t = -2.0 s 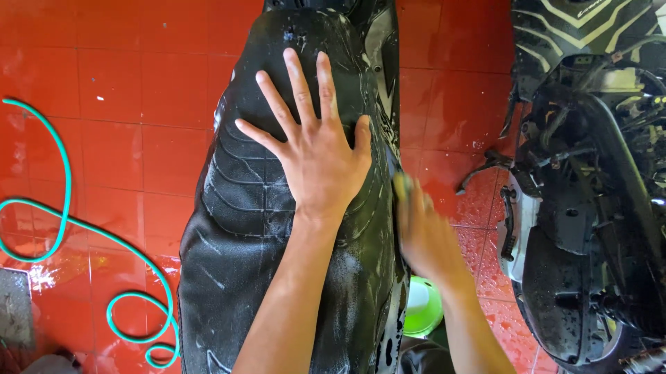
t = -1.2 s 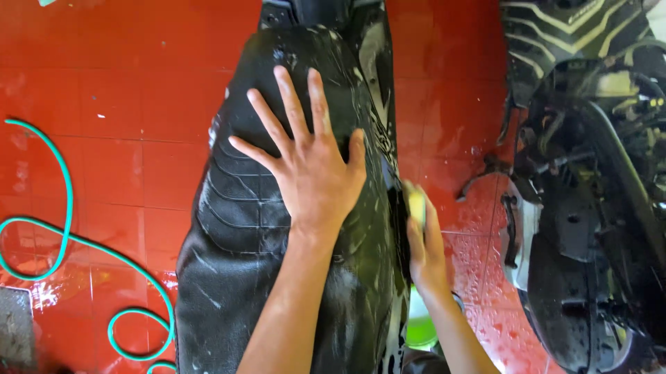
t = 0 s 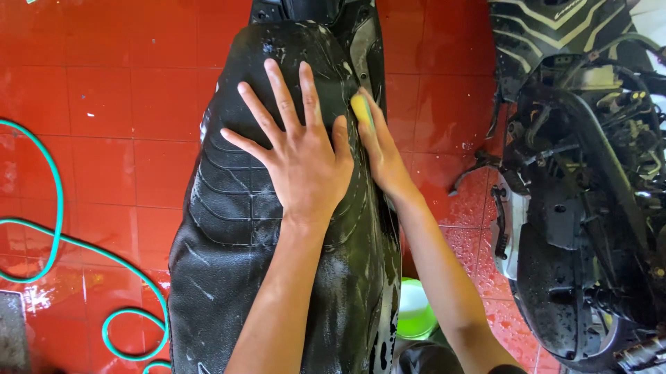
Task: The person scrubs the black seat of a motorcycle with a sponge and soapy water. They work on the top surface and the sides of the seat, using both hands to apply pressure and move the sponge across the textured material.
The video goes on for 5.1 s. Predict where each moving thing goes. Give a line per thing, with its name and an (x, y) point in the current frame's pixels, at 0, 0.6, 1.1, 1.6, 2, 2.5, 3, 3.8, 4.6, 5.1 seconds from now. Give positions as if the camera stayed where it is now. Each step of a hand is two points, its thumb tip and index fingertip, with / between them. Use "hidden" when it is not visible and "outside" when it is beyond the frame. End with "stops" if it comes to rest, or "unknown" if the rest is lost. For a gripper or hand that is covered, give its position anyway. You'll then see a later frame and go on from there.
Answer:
yellow and green sponge: (363, 112) (373, 163) (374, 208) (368, 154) (374, 170) (388, 203) (391, 179) (387, 195) (380, 192) (372, 293)
right hand: (364, 128)/(362, 97) (375, 178)/(375, 142) (373, 232)/(376, 187) (367, 170)/(372, 136) (374, 185)/(376, 151) (382, 214)/(389, 179) (388, 192)/(410, 154) (385, 213)/(391, 171) (379, 213)/(385, 170) (363, 320)/(378, 266)

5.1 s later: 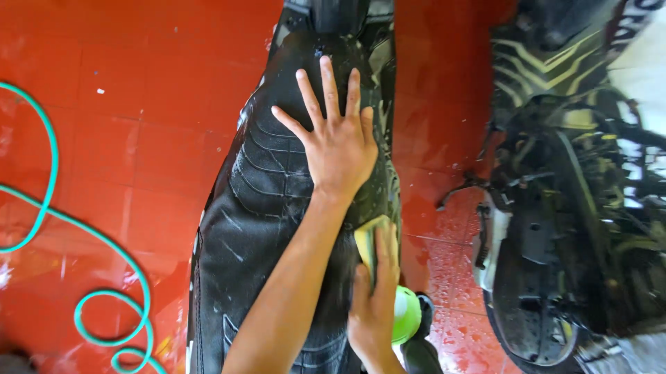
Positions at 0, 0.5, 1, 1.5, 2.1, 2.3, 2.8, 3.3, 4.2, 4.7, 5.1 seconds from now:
yellow and green sponge: (375, 244) (272, 222) (282, 179) (306, 206) (308, 185) (320, 133) (294, 131) (272, 132) (271, 120) (307, 134) (305, 139)
left hand: (369, 108)/(354, 70) (202, 107)/(227, 65) (219, 188)/(251, 173) (248, 185)/(248, 155) (254, 154)/(249, 123) (248, 153)/(247, 121) (233, 169)/(226, 135) (210, 158)/(203, 119) (231, 148)/(229, 113) (235, 155)/(230, 121) (241, 157)/(232, 124)
right hand: (365, 262)/(382, 226) (259, 260)/(237, 213) (267, 193)/(261, 163) (271, 227)/(267, 190) (293, 203)/(286, 162) (304, 156)/(313, 111) (258, 153)/(266, 112) (244, 152)/(243, 113) (265, 152)/(267, 116) (289, 158)/(298, 131) (292, 165)/(301, 137)

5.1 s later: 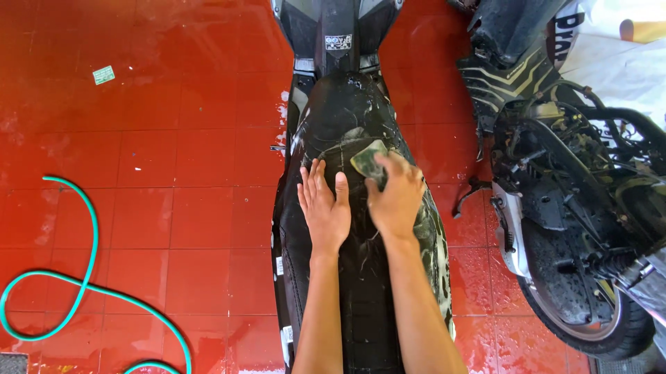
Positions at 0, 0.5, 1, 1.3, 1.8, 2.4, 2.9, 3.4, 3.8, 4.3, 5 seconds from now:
yellow and green sponge: (373, 162) (355, 170) (332, 177) (315, 186) (303, 189) (346, 180) (353, 170) (346, 168) (337, 161) (341, 165) (381, 151)
left hand: (343, 176)/(325, 163) (343, 177)/(326, 163) (337, 177)/(316, 160) (336, 187)/(290, 170) (327, 191)/(284, 170) (324, 179)/(319, 169) (325, 176)/(317, 169) (322, 171)/(313, 163) (326, 165)/(321, 163) (323, 167)/(317, 156) (304, 162)/(297, 155)
right hand: (367, 181)/(370, 162) (351, 185)/(352, 172) (339, 188)/(336, 190) (357, 172)/(352, 160) (359, 168)/(363, 154) (334, 189)/(339, 161) (344, 176)/(349, 148) (345, 171)/(351, 160) (338, 181)/(344, 156) (346, 184)/(343, 158) (354, 168)/(354, 144)

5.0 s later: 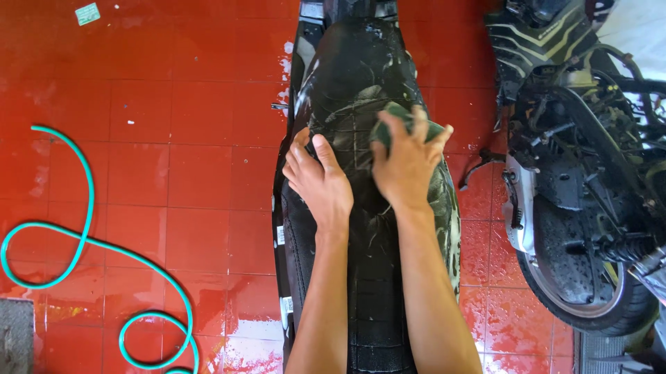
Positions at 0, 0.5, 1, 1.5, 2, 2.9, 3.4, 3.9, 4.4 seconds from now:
yellow and green sponge: (403, 129) (389, 127) (360, 128) (371, 141) (379, 147) (381, 134) (369, 154) (339, 148) (372, 137)
left hand: (319, 140)/(310, 132) (326, 138)/(326, 133) (347, 143)/(336, 130) (355, 145)/(360, 136) (361, 145)/(366, 128) (373, 131)/(368, 114) (322, 140)/(318, 129) (318, 142)/(313, 126) (362, 133)/(358, 117)
right hand: (372, 148)/(372, 121) (359, 146)/(357, 124) (359, 143)/(374, 107) (367, 149)/(381, 126) (360, 149)/(373, 130) (368, 148)/(381, 124) (353, 163)/(365, 125) (341, 166)/(336, 137) (374, 145)/(385, 118)

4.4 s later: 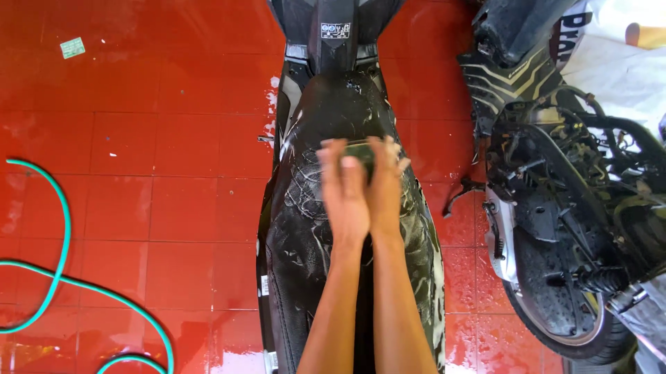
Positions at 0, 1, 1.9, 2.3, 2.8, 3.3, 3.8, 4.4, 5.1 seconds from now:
yellow and green sponge: (360, 159) (387, 172) (340, 186) (315, 179) (355, 171) (401, 314) (404, 340) (380, 322) (372, 276)
left hand: (351, 157)/(346, 140) (372, 171)/(376, 155) (371, 192)/(322, 154) (341, 182)/(289, 178) (366, 179)/(323, 161) (418, 343)/(388, 312) outside/(391, 319) (397, 364)/(377, 295) (386, 302)/(372, 243)
right hand: (362, 166)/(371, 139) (369, 177)/(392, 151) (388, 172)/(392, 148) (373, 176)/(402, 152) (378, 177)/(388, 140) (382, 262)/(385, 227) (394, 288)/(400, 253) (377, 276)/(374, 247) (374, 239)/(376, 206)

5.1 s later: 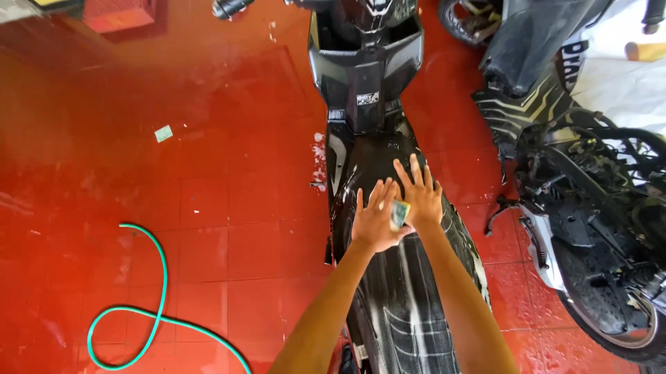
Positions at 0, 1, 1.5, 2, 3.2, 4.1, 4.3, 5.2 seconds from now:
yellow and green sponge: (400, 214) (380, 216) (374, 216) (389, 197) hidden (461, 219) (461, 218) (474, 227)
left hand: (413, 230)/(396, 185) (388, 223)/(385, 184) (384, 226)/(381, 193) (389, 206)/(387, 182) (476, 223)/(485, 221) (515, 190)/(511, 196) (518, 190)/(511, 199) (509, 210)/(497, 218)
right hand: (398, 187)/(397, 162) (388, 186)/(403, 168) (386, 180)/(402, 170) (416, 169)/(422, 170) (503, 198)/(522, 211) (473, 205)/(471, 215) (459, 212)/(468, 221) (495, 213)/(492, 227)

